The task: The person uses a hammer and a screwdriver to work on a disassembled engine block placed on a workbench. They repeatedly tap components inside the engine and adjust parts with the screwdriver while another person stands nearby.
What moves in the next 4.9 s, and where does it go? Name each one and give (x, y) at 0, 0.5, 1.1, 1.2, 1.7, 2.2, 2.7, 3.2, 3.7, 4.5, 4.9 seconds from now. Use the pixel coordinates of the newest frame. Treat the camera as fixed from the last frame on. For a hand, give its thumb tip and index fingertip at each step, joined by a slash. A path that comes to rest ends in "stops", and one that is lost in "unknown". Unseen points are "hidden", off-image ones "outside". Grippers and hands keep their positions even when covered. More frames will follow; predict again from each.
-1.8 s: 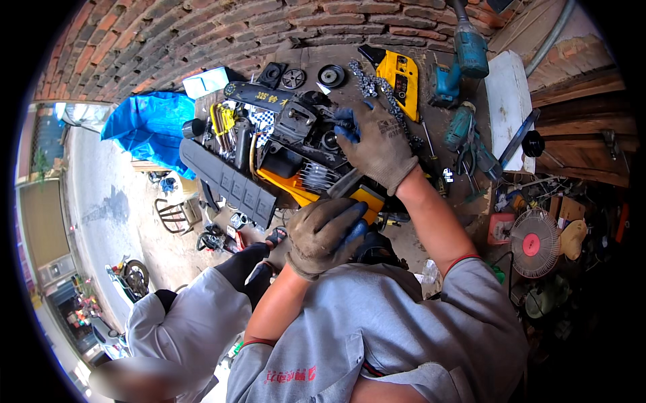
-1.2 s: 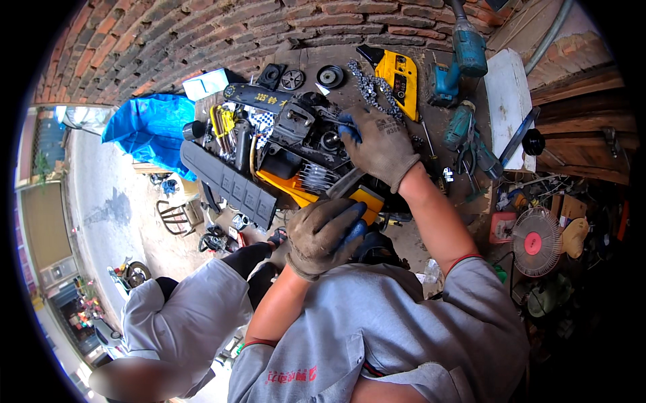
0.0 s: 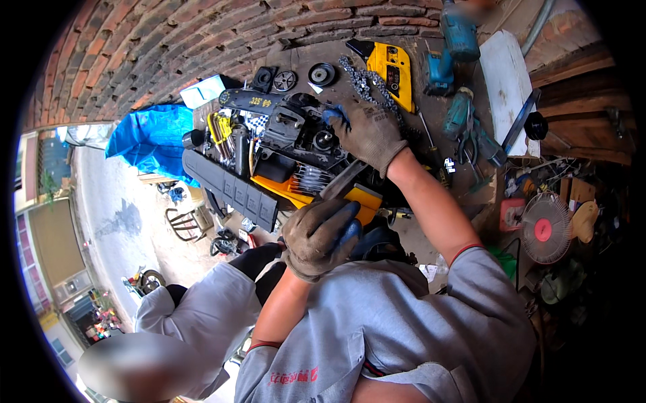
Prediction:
green-handled needle-nose pliers: (470, 139) (470, 139) (470, 139) (470, 139) (470, 139) (470, 139) (470, 139) (470, 139) (470, 139) (367, 220) (396, 202)
left hand: (353, 230)/(351, 206) (349, 230)/(348, 208) (349, 230)/(351, 208) (350, 229)/(351, 208) (351, 227)/(351, 208) (355, 231)/(354, 207) (355, 230)/(354, 206) (342, 230)/(337, 207) (325, 215)/(323, 192) (324, 233)/(328, 196) (304, 206)/(301, 199)
right hand: (331, 119)/(340, 107) (325, 116)/(336, 108) (329, 124)/(326, 107) (329, 124)/(325, 109) (332, 122)/(323, 101) (326, 120)/(323, 105) (369, 106)/(366, 94) (478, 168)/(487, 165) (454, 150)/(470, 145) (389, 242)/(365, 228) (419, 228)/(400, 212)

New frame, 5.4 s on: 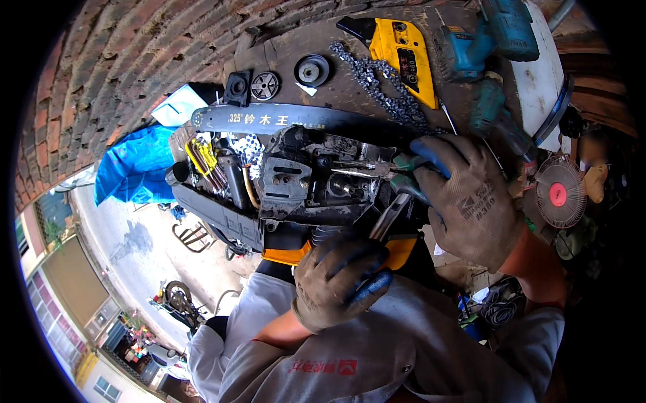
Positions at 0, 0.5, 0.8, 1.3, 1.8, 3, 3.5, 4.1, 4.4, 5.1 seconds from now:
green-handled needle-nose pliers: (392, 171) (384, 177) (379, 180) (358, 181) (349, 172) (397, 157) (398, 176) (390, 179) (384, 170) (358, 168)
left hand: (385, 276)/(381, 254) (386, 281)/(383, 257) (382, 285)/(380, 264) (377, 293)/(372, 276) (380, 285)/(376, 262) (325, 252)/(308, 227) (360, 285)/(354, 267) (374, 276)/(372, 257) stops
right hand: (440, 207)/(427, 173) (431, 204)/(423, 180) (419, 204)/(417, 183) (399, 208)/(396, 171) (394, 199)/(385, 164) (431, 191)/(430, 163) (436, 229)/(417, 204) (424, 231)/(404, 218) (404, 209)/(408, 198) (394, 211)/(401, 192)

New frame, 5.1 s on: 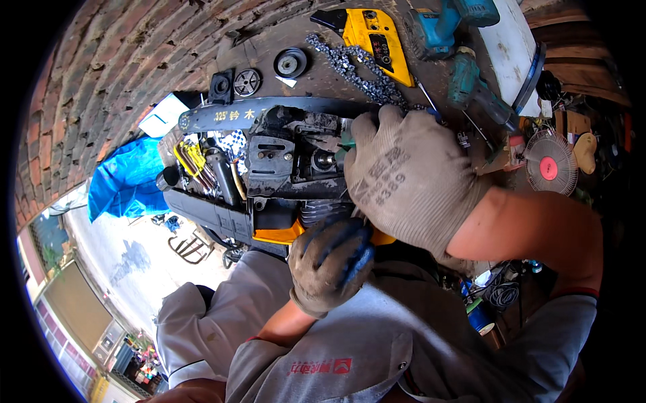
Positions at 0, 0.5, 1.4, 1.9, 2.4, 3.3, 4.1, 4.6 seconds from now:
green-handled needle-nose pliers: (340, 142) (343, 139) (333, 135) (352, 135) (344, 144) hidden hidden (345, 156)
left hand: (367, 256)/(360, 233) (368, 260)/(361, 235) (337, 193)/(328, 178) (332, 191)/(319, 174) (363, 239)/(357, 209) (368, 227)/(362, 213) (366, 233)/(360, 222) (367, 250)/(361, 244)
right hand: (379, 178)/(384, 159) (380, 179)/(382, 159) (371, 159)/(366, 145) (387, 155)/(383, 139) (375, 155)/(369, 138) (341, 153)/(334, 137) (331, 124)/(336, 94) (387, 176)/(387, 161)

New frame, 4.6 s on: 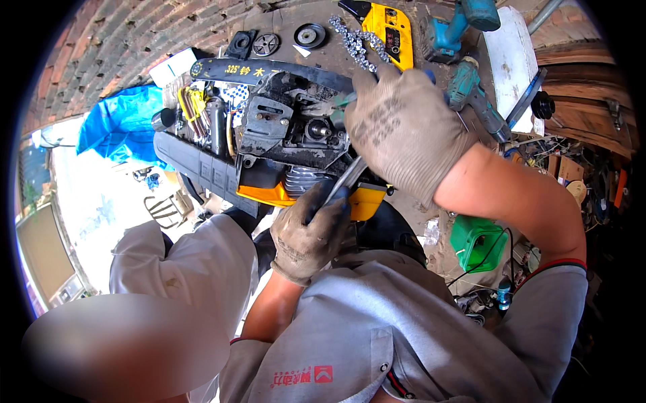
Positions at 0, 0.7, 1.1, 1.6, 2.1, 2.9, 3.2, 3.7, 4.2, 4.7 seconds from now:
green-handled needle-nose pliers: (341, 103) (337, 91) (334, 86) (352, 72) (329, 77) (321, 67) (364, 78) (352, 87) (348, 86) (344, 85)
left hand: (342, 213)/(338, 202) (355, 168)/(326, 126) (381, 158)/(341, 107) (379, 156)/(327, 107) (378, 151)/(334, 108) (377, 144)/(335, 107) (369, 157)/(329, 123) (341, 184)/(321, 154) (349, 183)/(332, 161) (347, 178)/(328, 157)
right hand: (376, 128)/(379, 116) (374, 105)/(371, 96) (368, 102)/(367, 95) (399, 87)/(395, 77) (369, 88)/(361, 70) (395, 86)/(376, 73) (403, 95)/(402, 86) (383, 103)/(383, 95) (364, 113)/(367, 103) (377, 105)/(377, 95)

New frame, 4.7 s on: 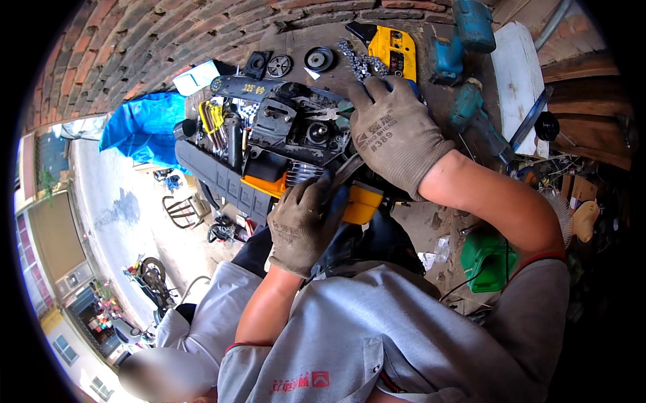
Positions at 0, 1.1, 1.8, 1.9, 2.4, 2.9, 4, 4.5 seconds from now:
green-handled needle-nose pliers: (341, 113) (319, 106) hidden hidden hidden (347, 116) (502, 169) (491, 136)
left hand: (342, 199)/(325, 179) (342, 194)/(330, 179) (346, 197)/(333, 177) (347, 197)/(332, 178) (347, 199)/(334, 181) (338, 205)/(324, 187) (332, 190)/(317, 167) (317, 207)/(309, 183)
right hand: (371, 133)/(373, 122) (380, 122)/(371, 113) (356, 94)/(351, 84) (354, 95)/(347, 85) (330, 98)/(317, 93) (372, 129)/(371, 124) (497, 191)/(495, 185) (472, 154)/(488, 142)

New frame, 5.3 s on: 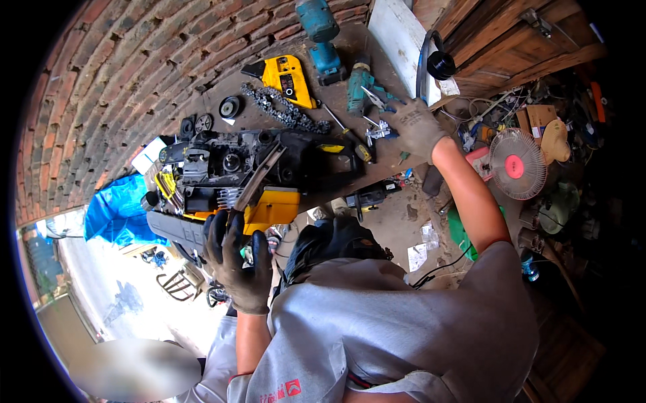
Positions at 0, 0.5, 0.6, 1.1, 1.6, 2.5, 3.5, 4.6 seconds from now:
small silver metal pump part: (380, 131) (317, 203) (287, 195) (264, 196) (241, 128) (224, 146) stops
left hand: (255, 237)/(237, 218) (306, 220)/(311, 208) (289, 216)/(296, 205) (281, 209)/(279, 194) (197, 199)/(177, 179) (218, 166)/(199, 137) (218, 166)/(211, 144) (223, 166)/(218, 143)
right hand: (391, 140)/(382, 119) (333, 204)/(308, 177) (314, 209)/(297, 174) (292, 212)/(278, 172) (256, 137)/(246, 127) (237, 148)/(232, 135) (238, 143)/(233, 137) (238, 141)/(231, 143)

